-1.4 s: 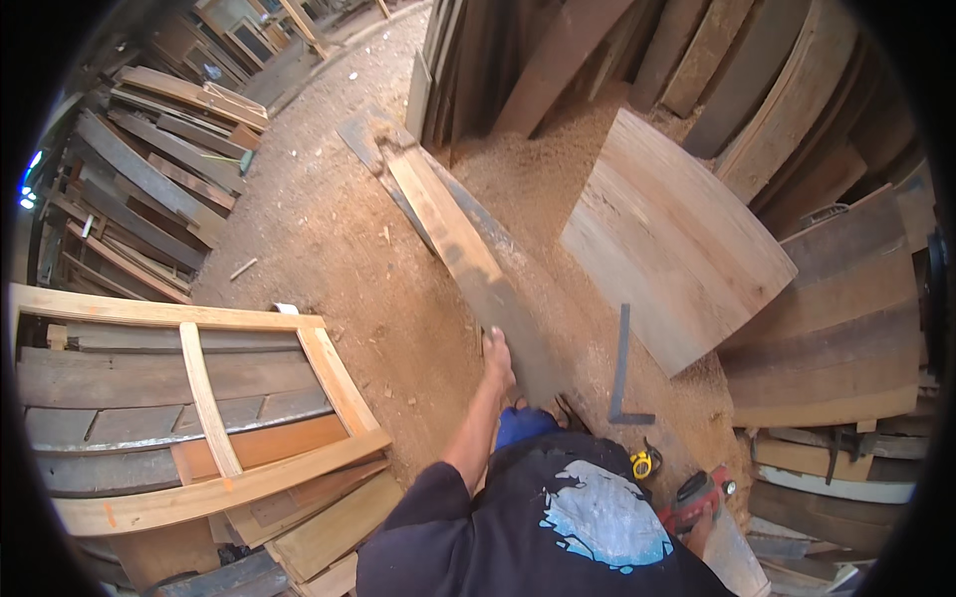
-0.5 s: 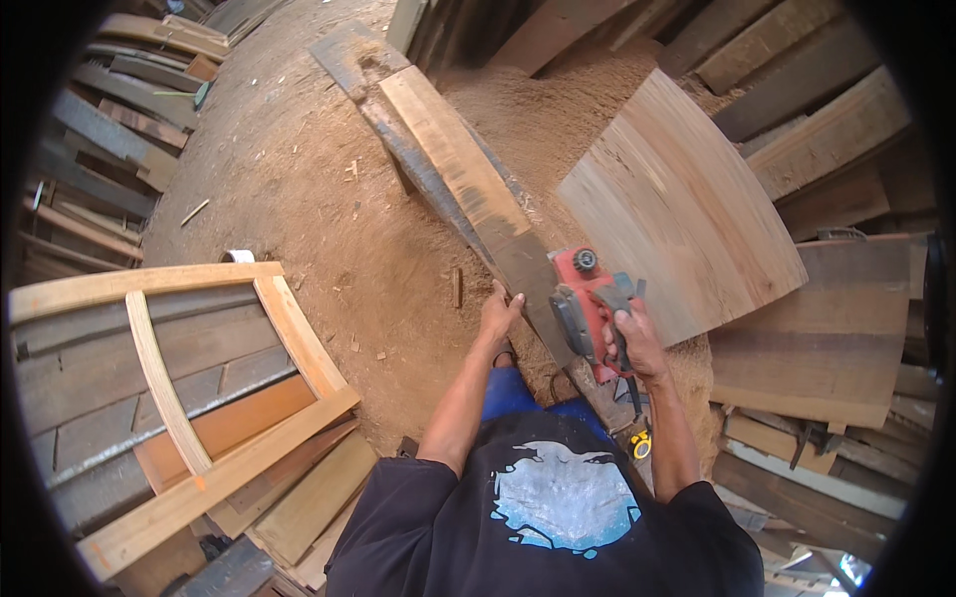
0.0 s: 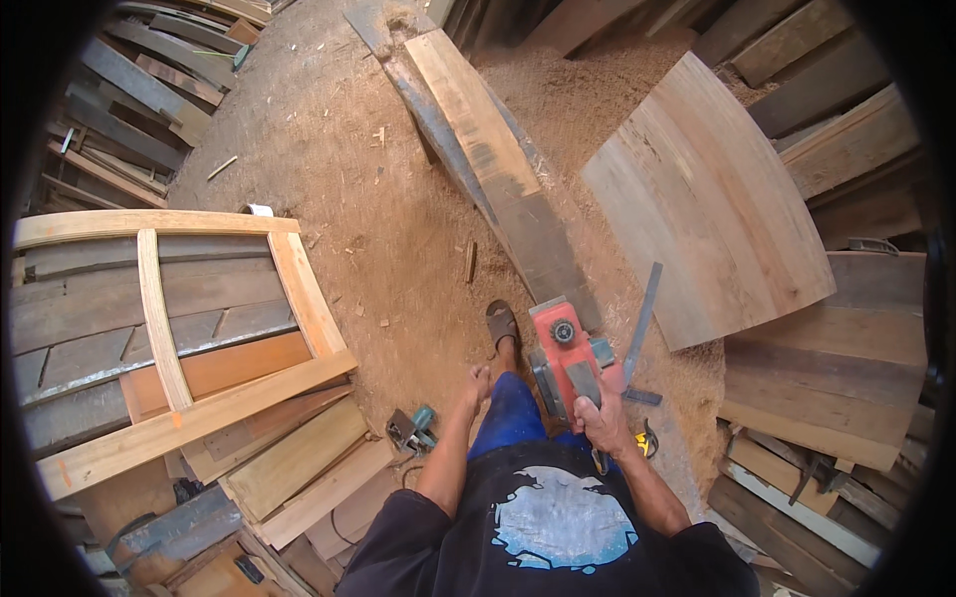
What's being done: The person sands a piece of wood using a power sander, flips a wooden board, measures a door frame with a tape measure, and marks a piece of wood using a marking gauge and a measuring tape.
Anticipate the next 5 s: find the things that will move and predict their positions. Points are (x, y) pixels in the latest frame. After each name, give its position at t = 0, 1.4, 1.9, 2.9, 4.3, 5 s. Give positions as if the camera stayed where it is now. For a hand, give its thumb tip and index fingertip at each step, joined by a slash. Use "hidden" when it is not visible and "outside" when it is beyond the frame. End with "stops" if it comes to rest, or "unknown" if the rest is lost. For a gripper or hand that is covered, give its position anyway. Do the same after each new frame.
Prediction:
red electric hand planer: (571, 363) (542, 282) (476, 121) (530, 191) (434, 79) (607, 350)
left hand: (486, 365)/(490, 368) (584, 445)/(600, 431) (521, 351)/(513, 338) (527, 320)/(537, 308) (512, 328)/(511, 325) (522, 315)/(531, 313)
right hand: (580, 400)/(577, 374) (550, 301)/(551, 287) (463, 88)/(475, 119) (533, 176)/(533, 188) (422, 49)/(430, 68) (615, 384)/(622, 344)

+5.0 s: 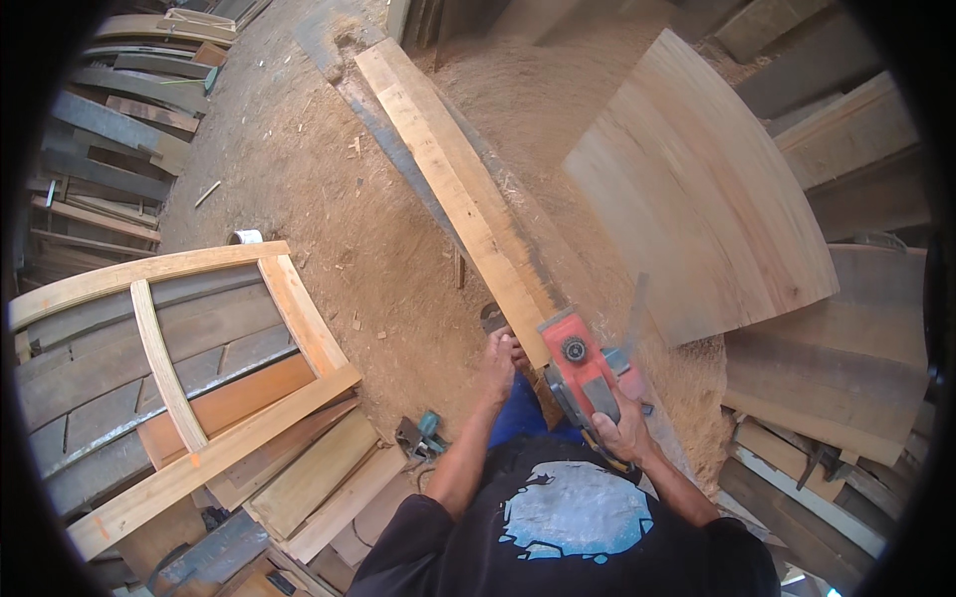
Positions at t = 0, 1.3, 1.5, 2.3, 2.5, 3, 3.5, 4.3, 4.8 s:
long narrow wooden plank: (463, 194) (444, 191) (452, 201) (440, 188) (452, 190) (460, 191) (454, 213) (488, 187) (454, 230)
red electric hand planer: (586, 376) (568, 400) (544, 443) (553, 492) (579, 476) (717, 543) (707, 537) (707, 577) (707, 577)
left hand: (503, 336)/(514, 331) (493, 354)/(483, 340) (507, 361)/(487, 328) (533, 344)/(497, 309) (530, 320)/(493, 290) (483, 200)/(447, 184) (449, 234)/(454, 215) (485, 171)/(480, 155) (433, 189)/(444, 174)
right hand: (594, 412)/(602, 368) (609, 293)/(590, 293) (610, 309)/(593, 310) (583, 341)/(581, 353) (589, 337)/(586, 351) (695, 426)/(677, 422) (714, 506)/(699, 505) (707, 463)/(720, 457) (610, 431)/(639, 386)

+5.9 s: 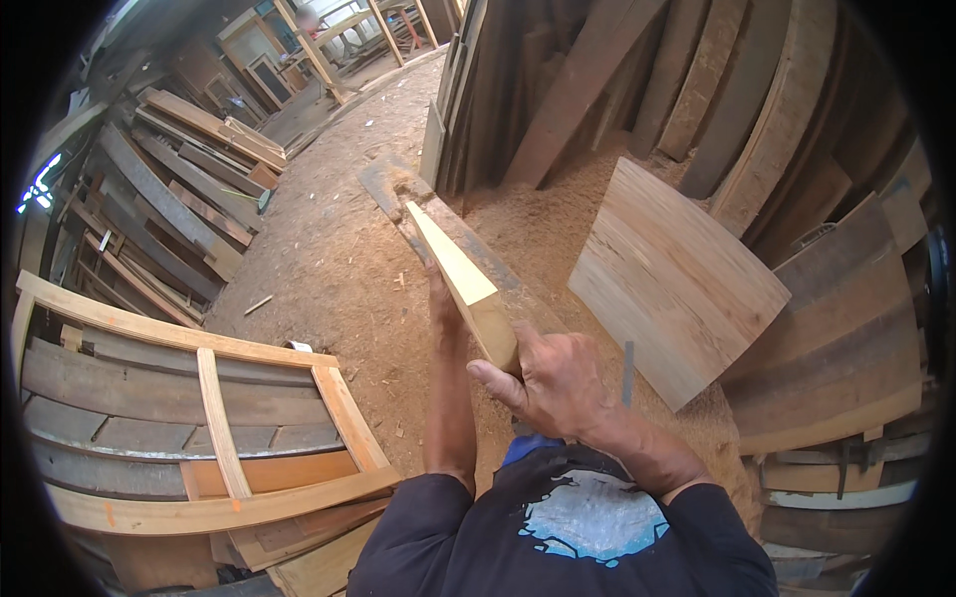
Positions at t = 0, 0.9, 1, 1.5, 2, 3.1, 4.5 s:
long narrow wooden plank: (466, 281) (504, 271) (513, 282) (482, 288) (456, 273) (498, 310) (502, 325)
red electric hand planer: (725, 523) (725, 523) (725, 523) (725, 523) (725, 523) (647, 399) (466, 256)
left hand: (438, 271)/(451, 260) (420, 372)/(455, 381) (456, 337)/(472, 332) (501, 329)/(517, 315) (445, 297)/(468, 289) (535, 384)/(528, 386) (536, 399)/(520, 387)
right hand: (475, 370)/(520, 348) (547, 344)/(553, 344) (561, 345)/(562, 350) (630, 383)/(619, 390) (741, 505)/(738, 512) (685, 402)/(672, 408) (477, 253)/(483, 272)

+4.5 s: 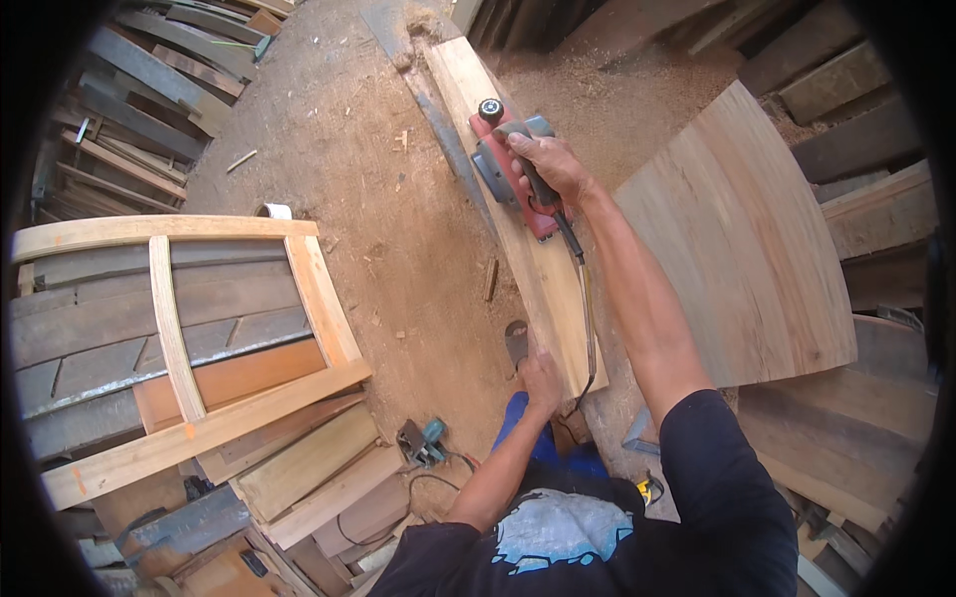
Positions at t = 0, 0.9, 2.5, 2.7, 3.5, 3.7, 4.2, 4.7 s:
long narrow wooden plank: (523, 239) (509, 197) (532, 234) (530, 241) (520, 191) (529, 224) (514, 203) (510, 204)
red electric hand planer: (512, 167) (544, 334) (463, 130) (479, 175) (508, 249) (454, 130) (580, 322) (551, 256)
left hand: (546, 350)/(529, 327) (490, 353)/(530, 337) (556, 371)/(539, 342) (552, 366)/(544, 342) (512, 357)/(543, 351) (522, 357)/(546, 354) (521, 346)/(531, 331) (524, 347)/(539, 336)
right hand: (513, 137)/(516, 166) (543, 350)/(560, 307) (478, 118)/(494, 150) (494, 157)/(507, 189) (515, 274)/(527, 270) (465, 115)/(483, 146) (582, 340)/(590, 305) (551, 265)/(567, 240)

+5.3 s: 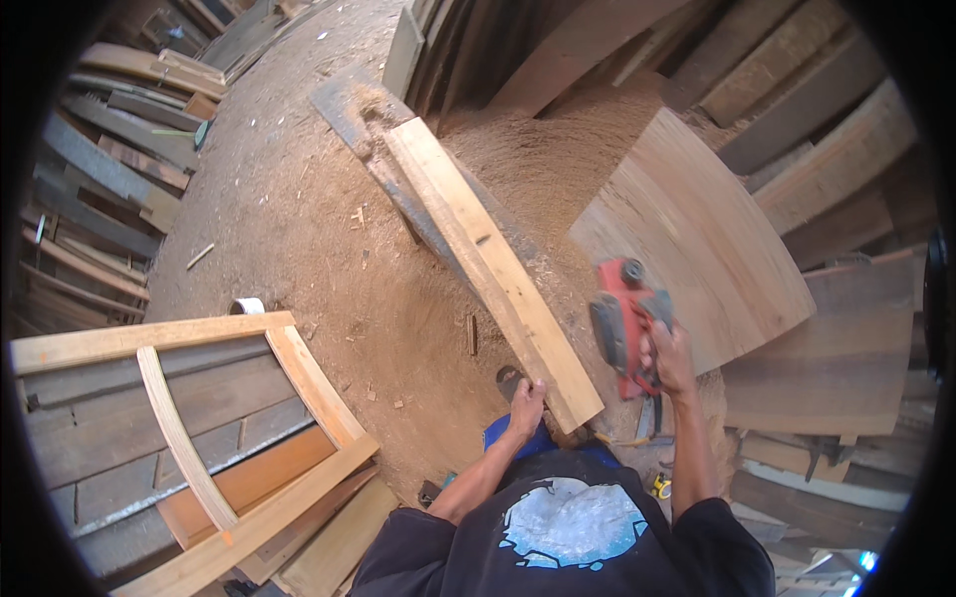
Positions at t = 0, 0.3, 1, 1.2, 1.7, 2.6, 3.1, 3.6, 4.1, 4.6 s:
long narrow wooden plank: (490, 269) (478, 282) (515, 333) (521, 322) (534, 325) (557, 325) (589, 351) (602, 367) (699, 287) (734, 237)
red electric hand planer: (629, 325) (708, 420) (707, 494) (700, 490) (698, 483) stops
left hand: (543, 380)/(544, 383) (502, 379)/(522, 370) (529, 341)/(556, 340) (530, 324)/(557, 324) (546, 328)/(568, 334) (588, 396)/(609, 380) (628, 410)/(627, 399) (597, 334)/(582, 322) (698, 311)/(696, 298) (698, 183)/(703, 190)
right hand: (654, 318)/(647, 329) (721, 413)/(714, 410) (716, 481)/(712, 484) (709, 484)/(705, 487) (699, 490)/(701, 484) (716, 471)/(725, 458) (682, 457)/(673, 440) (695, 489)/(708, 464) (721, 398)/(734, 370) (767, 327)/(775, 319)

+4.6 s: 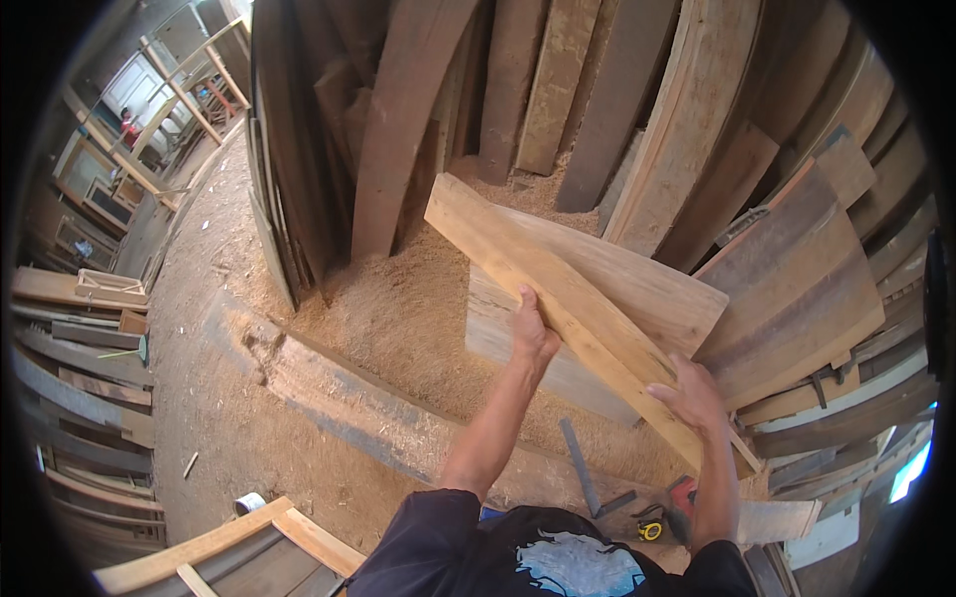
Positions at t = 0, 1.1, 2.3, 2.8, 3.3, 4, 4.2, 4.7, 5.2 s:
long narrow wooden plank: (586, 316) (605, 238) (551, 277) (577, 303) (605, 328) (587, 333) (587, 335) (585, 329) (570, 312)
wide pale wooden panel: (612, 298) (581, 331) (558, 344) (565, 357) (571, 363) (571, 366) (572, 367) (567, 365) (563, 359)
left hand: (526, 283)/(543, 274) (527, 277)/(523, 255) (440, 264)/(440, 252) (411, 273)/(411, 267) (408, 271)/(408, 255) (401, 268)/(408, 254) (402, 269)/(408, 254) (401, 268)/(408, 253) (413, 262)/(420, 251)
right hand: (655, 390)/(667, 369) (664, 282)/(675, 265) (639, 317)/(644, 295) (714, 353)/(729, 332) (771, 379)/(782, 357) (731, 396)/(745, 375) (724, 399)/(737, 380) (715, 394)/(728, 379) (723, 391)/(735, 385)

